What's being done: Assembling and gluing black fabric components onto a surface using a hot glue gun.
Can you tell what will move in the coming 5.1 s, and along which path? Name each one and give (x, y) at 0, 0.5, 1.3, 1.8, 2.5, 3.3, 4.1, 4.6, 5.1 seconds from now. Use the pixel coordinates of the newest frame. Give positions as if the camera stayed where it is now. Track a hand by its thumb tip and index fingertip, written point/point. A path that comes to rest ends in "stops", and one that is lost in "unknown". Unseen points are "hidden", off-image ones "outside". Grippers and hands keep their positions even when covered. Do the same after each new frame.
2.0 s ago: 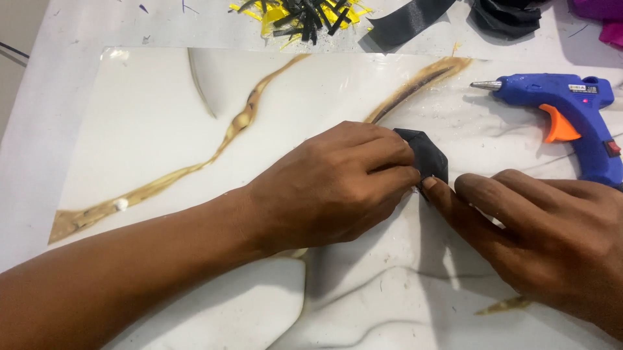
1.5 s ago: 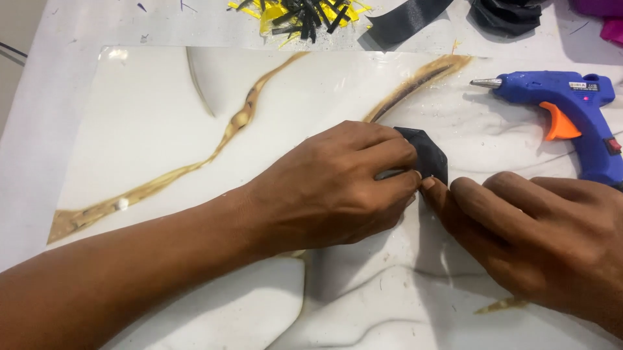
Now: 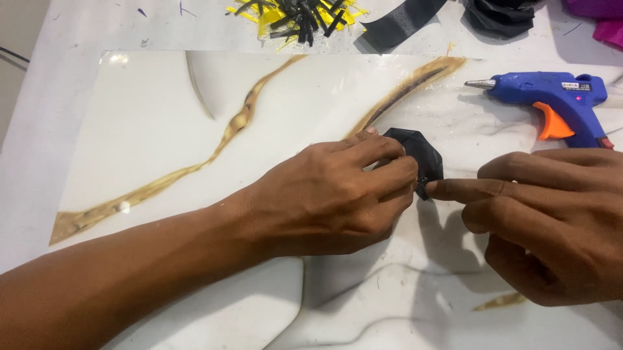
folded black satin ribbon petal: (422, 156) (423, 154) (428, 161) (435, 162) (415, 159) stops
left hand: (395, 169)/(376, 195) (397, 176)/(395, 185) (405, 143)/(402, 156) (419, 163)/(398, 179) (380, 83)/(378, 103) (296, 72)/(278, 96) (295, 77)/(301, 60) (305, 85)/(270, 70) (352, 131)/(314, 146)
right hand: (500, 203)/(472, 215) (466, 244)/(433, 221) (496, 231)/(427, 196) (497, 231)/(436, 204) (505, 225)/(449, 217) (507, 229)/(444, 215) (516, 228)/(467, 227) stops

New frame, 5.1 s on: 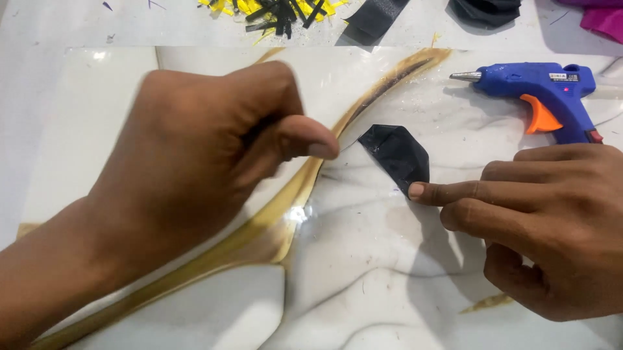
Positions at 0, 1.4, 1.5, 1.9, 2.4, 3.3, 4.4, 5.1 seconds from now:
folded black satin ribbon petal: (398, 156) (442, 104) (446, 104) (449, 113) (457, 134) (445, 125) (438, 174) (431, 168)
left hand: (332, 128)/(291, 146) (407, 116)/(399, 82) (404, 122)/(399, 84) (409, 131)/(403, 78) (418, 158)/(404, 89) (416, 148)/(426, 66) (433, 169)/(433, 167) (423, 162)/(412, 170)
right hand: (505, 228)/(456, 229) (513, 121)/(507, 110) (511, 123)/(519, 113) (488, 133)/(498, 131) (488, 142)/(496, 152) (491, 125)/(506, 145) (456, 156)/(454, 149) (463, 153)/(466, 159)

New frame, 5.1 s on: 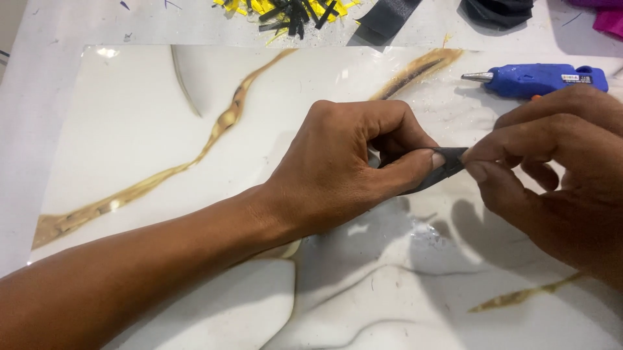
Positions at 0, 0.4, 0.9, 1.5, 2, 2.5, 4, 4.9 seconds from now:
folded black satin ribbon petal: (442, 166) (430, 142) (438, 140) (436, 135) (431, 153) (463, 97) (464, 112) (492, 156)
left hand: (434, 159)/(424, 168) (427, 133)/(418, 138) (426, 132)/(427, 134) (424, 128)/(434, 123) (444, 156)/(451, 137) (420, 125)/(415, 39) (425, 139)/(415, 66) (445, 181)/(437, 95)
right hand: (474, 152)/(477, 158) (505, 161)/(499, 188) (553, 121)/(541, 157) (503, 136)/(507, 138) (465, 170)/(492, 85) (506, 112)/(540, 56) (513, 124)/(521, 73) (461, 181)/(484, 88)

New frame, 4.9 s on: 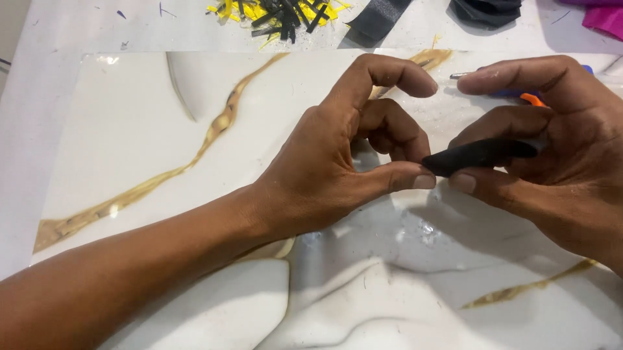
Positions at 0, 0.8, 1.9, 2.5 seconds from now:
folded black satin ribbon petal: (479, 155) (474, 169) (456, 102) (409, 146)
left hand: (432, 180)/(422, 96) (432, 197)/(403, 116) (408, 130)/(387, 61) (433, 173)/(425, 78)
right hand: (452, 180)/(471, 87) (452, 200)/(464, 114) (507, 116)/(518, 54) (452, 171)/(479, 112)

